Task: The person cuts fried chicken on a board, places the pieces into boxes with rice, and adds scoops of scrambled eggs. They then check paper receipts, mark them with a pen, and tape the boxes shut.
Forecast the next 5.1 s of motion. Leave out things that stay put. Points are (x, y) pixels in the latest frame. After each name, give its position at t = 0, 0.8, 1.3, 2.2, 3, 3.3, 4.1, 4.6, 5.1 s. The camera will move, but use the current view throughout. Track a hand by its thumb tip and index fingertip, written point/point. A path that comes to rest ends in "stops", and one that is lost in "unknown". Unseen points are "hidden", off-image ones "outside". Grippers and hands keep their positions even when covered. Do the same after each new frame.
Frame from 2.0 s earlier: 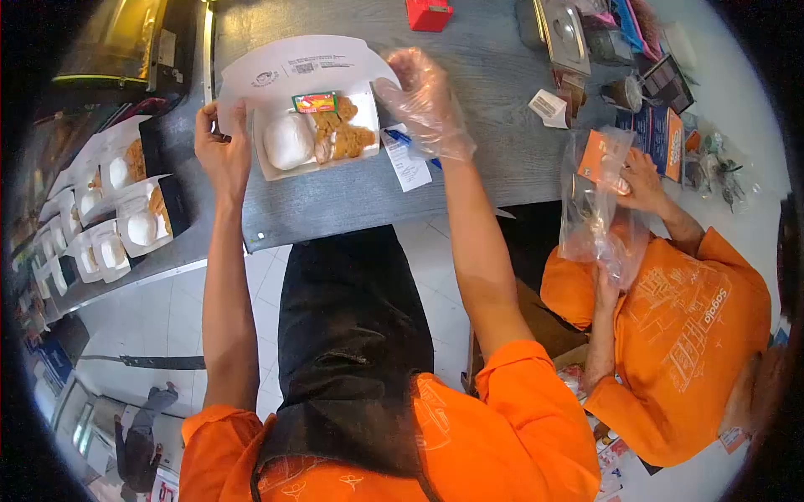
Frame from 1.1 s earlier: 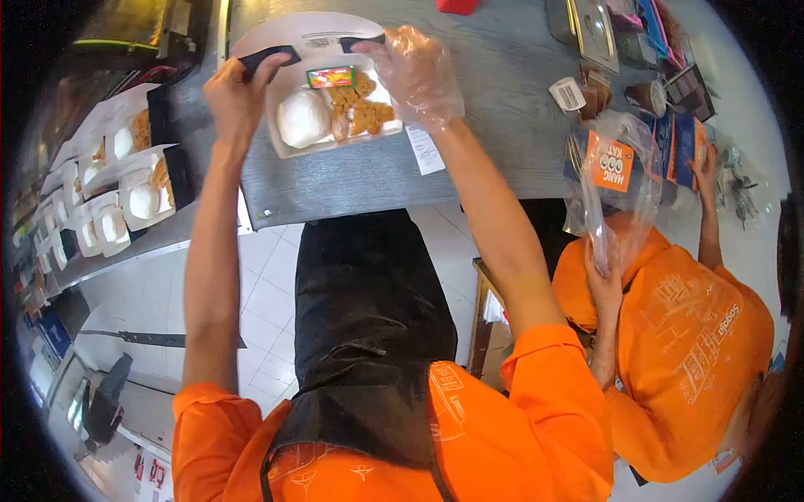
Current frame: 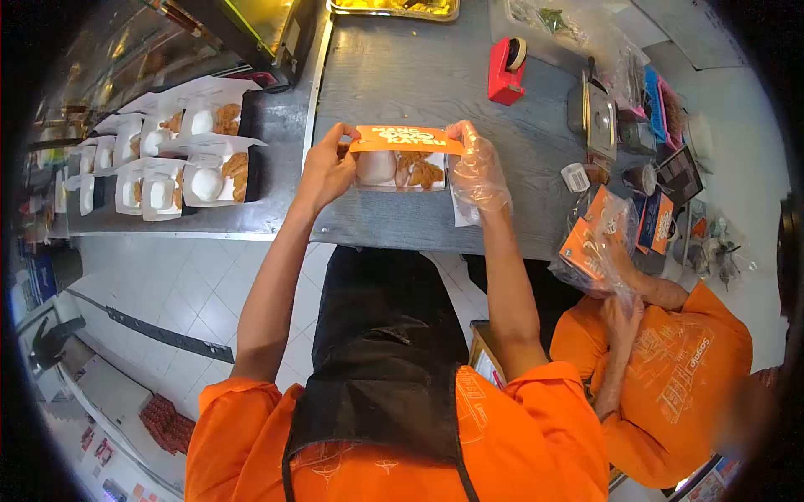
orange Mang Katsu meal box: (401, 158) (407, 153) (407, 154) (444, 167) stops
meal box with rice and chicken: (220, 178) (220, 178) (220, 178) (218, 179) (257, 178) (260, 181) (345, 150) stops
white paper receipt: hidden hidden hidden hidden (212, 192) (213, 178) (235, 97) (307, 42) (388, 34)
left hand: (353, 148)/(356, 138) (365, 152)/(355, 156) (368, 173)/(344, 134) (207, 167)/(201, 159) (207, 206)/(205, 179) (217, 218)/(193, 165) (235, 152)/(210, 85) (301, 78)/(289, 29) (386, 33)/(382, 26)
right hand: (459, 147)/(454, 133) (448, 142)/(452, 140) (446, 150)/(449, 137) (258, 193)/(274, 198) (318, 162)/(340, 145) (297, 172)/(315, 183) (357, 114)/(366, 132) (421, 15)/(426, 23) (426, 1)/outside

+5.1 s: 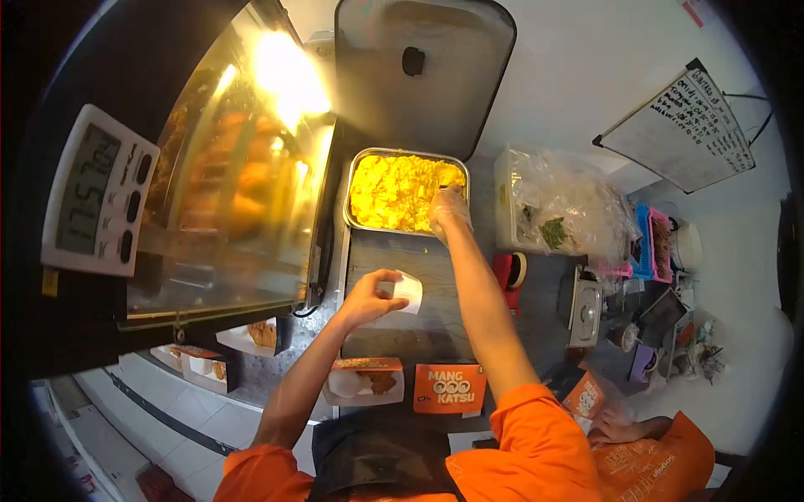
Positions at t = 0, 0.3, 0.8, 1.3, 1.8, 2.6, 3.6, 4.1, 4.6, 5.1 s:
white paper receipt: (406, 292) (426, 273) (432, 249) (433, 254) (343, 428) (285, 406) (436, 252) (438, 250) (415, 263) (288, 423)
black serving spoon: (445, 190) (439, 177) (420, 212) (418, 214) (438, 263) (409, 375) (417, 201) (432, 217) (426, 195) (410, 223)
left hand: (404, 297)/(399, 275) (418, 238)/(421, 259) (411, 228)/(423, 241) (408, 226)/(421, 240) (301, 424)/(320, 417) (262, 410)/(272, 404) (415, 232)/(428, 242) (416, 232)/(429, 241) (395, 250)/(406, 257) (260, 423)/(274, 417)
right hand: (438, 214)/(446, 200) (443, 192)/(457, 178) (440, 225)/(433, 208) (429, 219)/(438, 213) (449, 280)/(455, 282) (396, 403)/(415, 383) (429, 219)/(431, 199) (439, 230)/(443, 230) (435, 200)/(448, 203) (423, 230)/(432, 238)

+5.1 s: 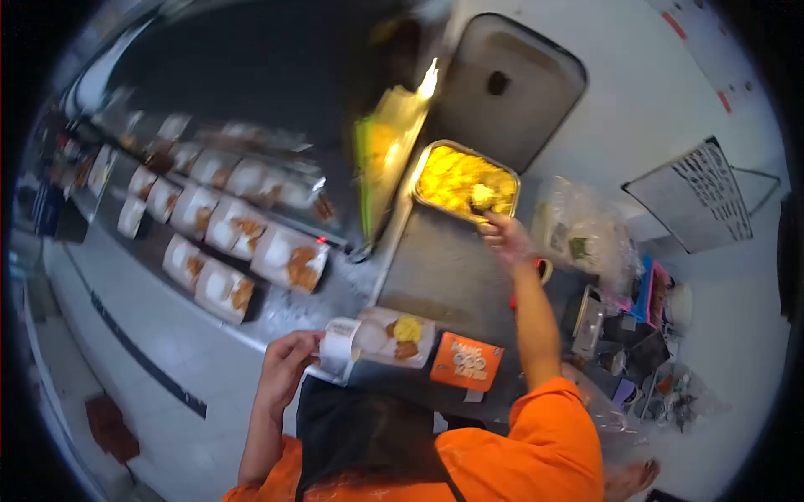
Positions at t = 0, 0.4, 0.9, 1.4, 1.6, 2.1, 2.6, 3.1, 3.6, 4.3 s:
white paper receipt: (338, 344) (227, 333) (183, 339) (202, 347) (212, 350) (272, 364) (372, 369) (365, 367) (257, 327) hidden
black serving spoon: (481, 202) (392, 276) (290, 291) (300, 326) (312, 332) (360, 350) (436, 360) (438, 361) (417, 358) (396, 361)
left hand: (309, 338)/(322, 337) (224, 354)/(217, 330) (183, 356)/(173, 331) (202, 370)/(190, 336) (214, 380)/(199, 341) (266, 394)/(259, 352) (361, 397)/(363, 358) (358, 396)/(357, 355) (253, 309)/(243, 305) (222, 322)/(219, 314)
right hand: (490, 210)/(496, 218) (401, 294)/(403, 300) (296, 305)/(302, 315) (302, 338)/(305, 343) (312, 345)/(319, 348) (362, 364)/(368, 374) (437, 375)/(440, 381) (440, 374)/(441, 383) (418, 372)/(422, 379) (399, 374)/(403, 380)

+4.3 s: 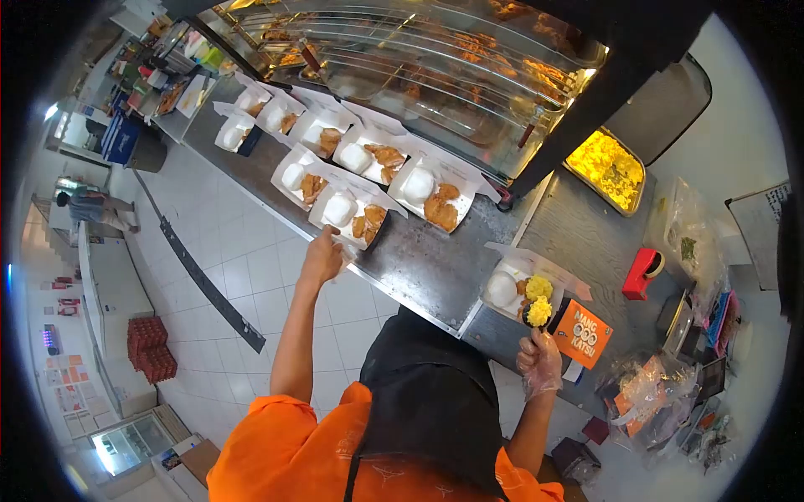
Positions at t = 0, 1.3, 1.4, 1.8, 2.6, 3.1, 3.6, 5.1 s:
meal box with rice and chicken: (432, 196) (432, 196) (432, 196) (435, 192) (460, 245) stops
white paper receipt: hidden hidden hidden hidden hidden (391, 281) (389, 276) (616, 247)
black serving spoon: (538, 314) (541, 324) (541, 328) (539, 322) (545, 310) (497, 280) (489, 252) (614, 192)
left hand: (343, 244)/(341, 235) (361, 137)/(359, 138) (365, 136)/(363, 132) (462, 229)/(452, 224) (389, 295)/(387, 286) (387, 277)/(386, 268) (379, 314)/(391, 249) (618, 280)/(608, 230)
right hand: (539, 328)/(538, 336) (542, 334)/(539, 340) (540, 339)/(536, 344) (542, 335)/(538, 343) (548, 327)/(547, 334) (492, 294)/(494, 308) (471, 272)/(490, 260) (694, 242)/(700, 233)

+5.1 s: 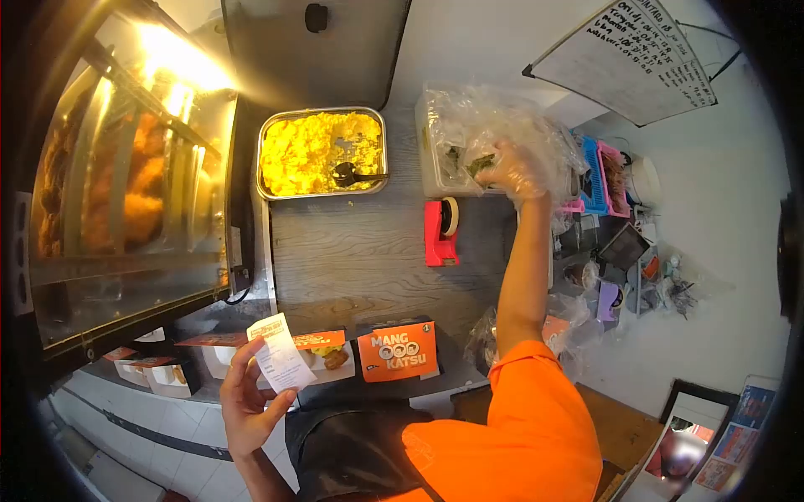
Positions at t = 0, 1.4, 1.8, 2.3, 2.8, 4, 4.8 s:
white paper receipt: (280, 353) (276, 365) (260, 392) (229, 455) (199, 467) (192, 486) (317, 427)
small packet of green garnish: hidden hidden (484, 120) (345, 368) (294, 349) stops
small packet of green garnish: hidden hidden (479, 122) (270, 408) hidden (199, 370) hidden
left hand: (297, 396)/(262, 338) (289, 400)/(259, 356) (274, 423)/(244, 385) (243, 470)/(218, 446) (212, 481)/(191, 460) outside/(183, 479) (316, 457)/(293, 410)
right hand: (488, 160)/(494, 142) (448, 151)/(455, 144) (484, 130)/(494, 127) (284, 410)/(288, 396) (202, 386)/(203, 377) (207, 366)/(215, 356) (586, 367)/(589, 351)

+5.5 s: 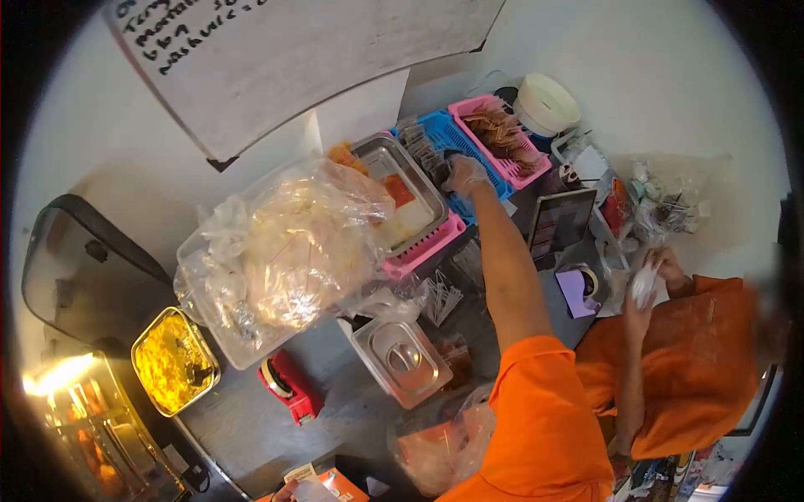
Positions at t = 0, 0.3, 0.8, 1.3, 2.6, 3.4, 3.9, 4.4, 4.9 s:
white paper receipt: (308, 489) (298, 466) (296, 470) outside outside outside stops
dark brown sauce packet: hidden hidden (455, 157) (419, 102) outside stops
orange-brown sauce packet: hidden hidden hidden (464, 128) outside stops
left hand: outside/(294, 484) outside/(291, 471) outside/(287, 475) outside outside outside stops
right hand: (448, 178)/(452, 167) (469, 154)/(464, 150) (456, 170)/(466, 165) (435, 99)/(440, 103) outside (386, 493)/(391, 489) outside stops

